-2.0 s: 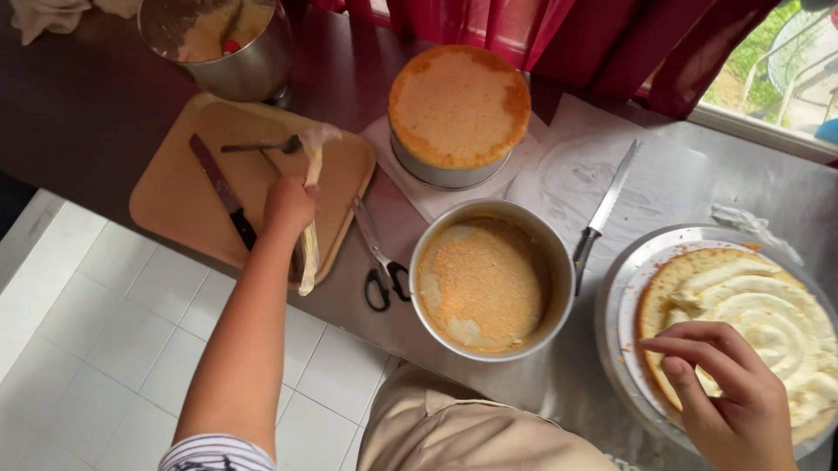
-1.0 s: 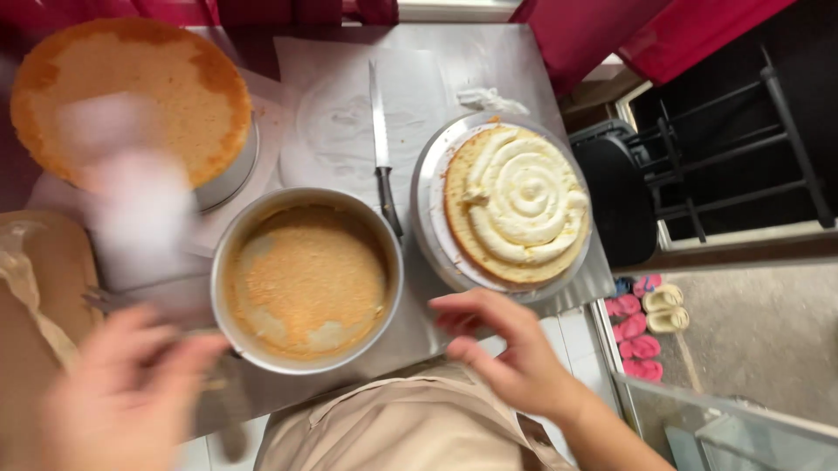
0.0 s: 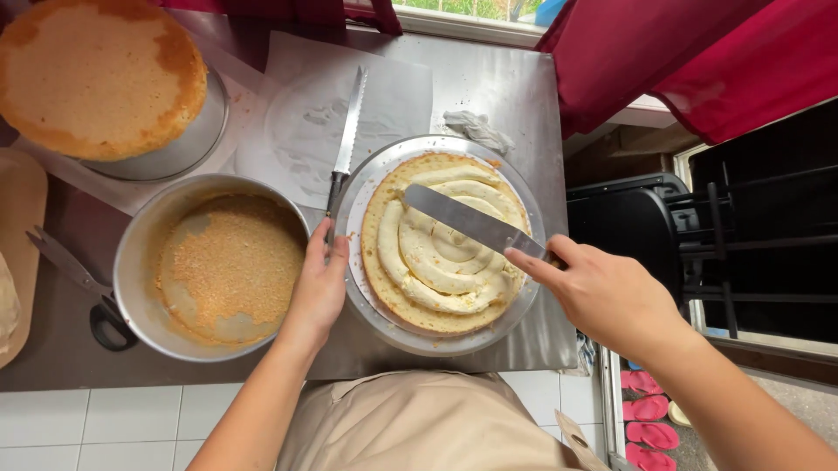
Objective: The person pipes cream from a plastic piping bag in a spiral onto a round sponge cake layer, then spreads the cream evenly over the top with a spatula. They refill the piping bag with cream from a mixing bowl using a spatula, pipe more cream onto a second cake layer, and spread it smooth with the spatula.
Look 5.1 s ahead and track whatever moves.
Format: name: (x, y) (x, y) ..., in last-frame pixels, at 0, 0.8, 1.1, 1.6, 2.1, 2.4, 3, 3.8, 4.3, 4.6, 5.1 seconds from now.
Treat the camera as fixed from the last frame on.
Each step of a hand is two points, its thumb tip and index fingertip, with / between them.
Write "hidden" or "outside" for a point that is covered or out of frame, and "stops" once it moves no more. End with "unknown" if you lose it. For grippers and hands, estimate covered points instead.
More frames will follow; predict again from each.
metal icing spatula: (504, 238) (469, 248) (503, 241) (515, 240) (486, 246) (525, 214) (527, 233) (545, 212) (531, 221) (488, 216) (484, 254)
round metal cake turntable: (437, 245) (451, 243) (451, 246) (448, 247) (449, 243) (451, 246) (454, 252) (450, 253) (451, 249) (447, 244) (444, 245)
left hand: (342, 239)/(328, 223) (359, 254)/(341, 231) (357, 223)/(348, 205) (352, 274)/(340, 250) (349, 195)/(351, 188) (349, 199)/(349, 188) (354, 261)/(346, 241) (349, 194)/(354, 187) (343, 217)/(346, 207) (343, 237)/(341, 227) (360, 135)/(371, 147)
right hand: (555, 280)/(505, 242) (506, 291)/(478, 263) (564, 291)/(511, 254) (559, 283)/(537, 253) (534, 285)/(498, 252) (563, 255)/(539, 227) (561, 267)/(541, 240) (584, 260)/(549, 231) (563, 261)/(542, 234) (533, 246)/(508, 228) (536, 273)/(500, 257)

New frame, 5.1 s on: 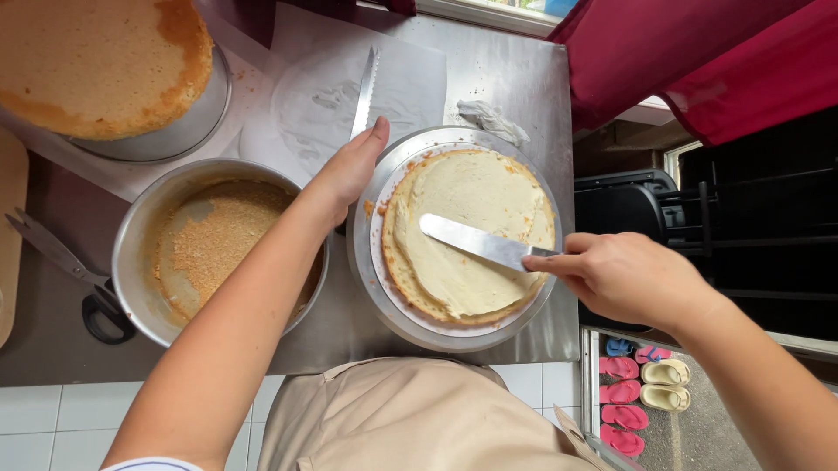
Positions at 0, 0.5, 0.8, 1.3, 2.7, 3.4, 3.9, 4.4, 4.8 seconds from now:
metal icing spatula: (508, 253) (529, 213) (503, 239) (541, 207) (534, 226) (479, 248) (511, 230) (469, 266) (534, 222)
left hand: (382, 119)/(389, 132) (367, 216)/(361, 207) (380, 183)/(376, 182) (361, 182)/(360, 177) (365, 253)/(361, 214) (368, 237)/(358, 201) (366, 232)/(357, 197) (375, 175)/(370, 143) (377, 155)/(370, 135)
right hand: (558, 274)/(520, 255) (568, 243)/(541, 224) (548, 265)/(515, 245) (581, 246)/(555, 220) (574, 269)/(547, 239) (525, 286)/(491, 249) (550, 268)/(529, 236) (520, 296)/(476, 262) (576, 265)/(551, 237)

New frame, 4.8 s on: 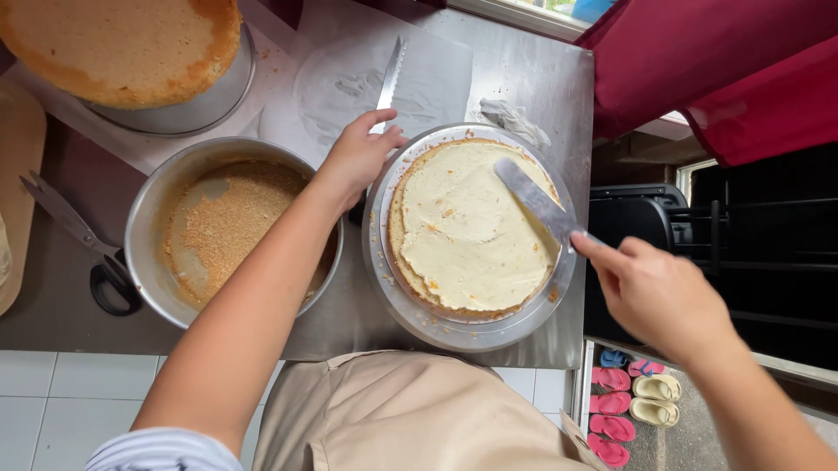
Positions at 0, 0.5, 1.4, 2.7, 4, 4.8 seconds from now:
metal icing spatula: (558, 221) (499, 280) (535, 198) (529, 199) (538, 222) (515, 293)
sponge cake layer topped with cream: (474, 228) (475, 221) (473, 221) (492, 226) (487, 244) (477, 248)
left hand: (402, 139)/(396, 118) (380, 199)/(364, 152) (378, 205)/(360, 169) (389, 222)/(371, 175) (392, 236)/(359, 182) (411, 169)/(394, 104)
right hand: (598, 268)/(574, 237) (551, 326)/(509, 283) (576, 233)/(552, 205) (575, 228)/(541, 208) (574, 254)/(553, 233) (570, 310)/(528, 292)

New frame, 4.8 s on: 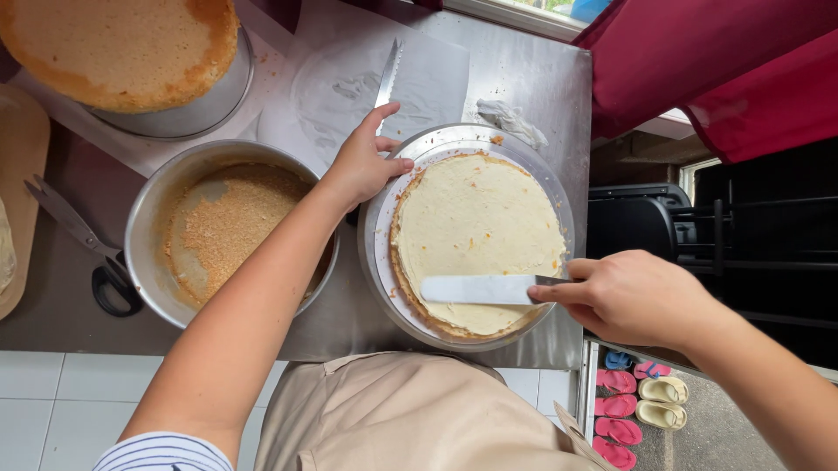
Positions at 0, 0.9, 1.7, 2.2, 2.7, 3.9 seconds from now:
clear plastic piping bag: (7, 249) (7, 249) (7, 249) (7, 249) (7, 249) outside
metal icing spatula: (516, 289) (572, 276) (542, 306) (581, 236) (269, 253) outside
round metal cake turntable: (467, 237) (471, 232) (464, 233) (457, 208) stops
sponge cake layer topped with cream: (478, 245) (475, 236) (463, 231) (460, 208) stops
left hand: (412, 168)/(395, 104) (401, 160)/(376, 114) (381, 181)/(354, 128) (349, 165)/(328, 131) (17, 205)/(3, 181) outside
right hand: (571, 305)/(528, 287) (632, 299)/(583, 283) (600, 319)/(552, 300) (620, 265)/(587, 240) (306, 301)/(293, 282) outside

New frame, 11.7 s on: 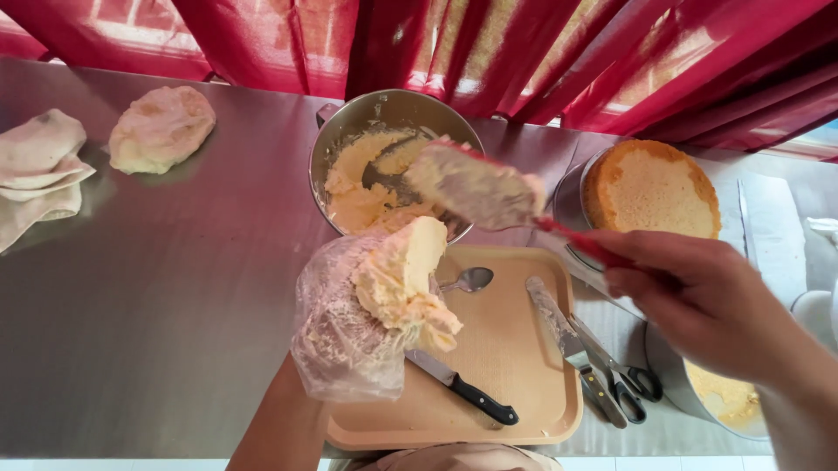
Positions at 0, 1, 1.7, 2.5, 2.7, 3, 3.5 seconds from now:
red rubber spatula: (540, 221) (666, 280) (522, 304) (512, 303) (538, 313) (612, 230) (481, 290)
right hand: (624, 284)/(593, 246) (698, 327)/(648, 268) (705, 351)/(602, 289) (669, 358)/(585, 291) (713, 348)/(624, 291) (689, 311)/(660, 249) (571, 345)/(536, 303)

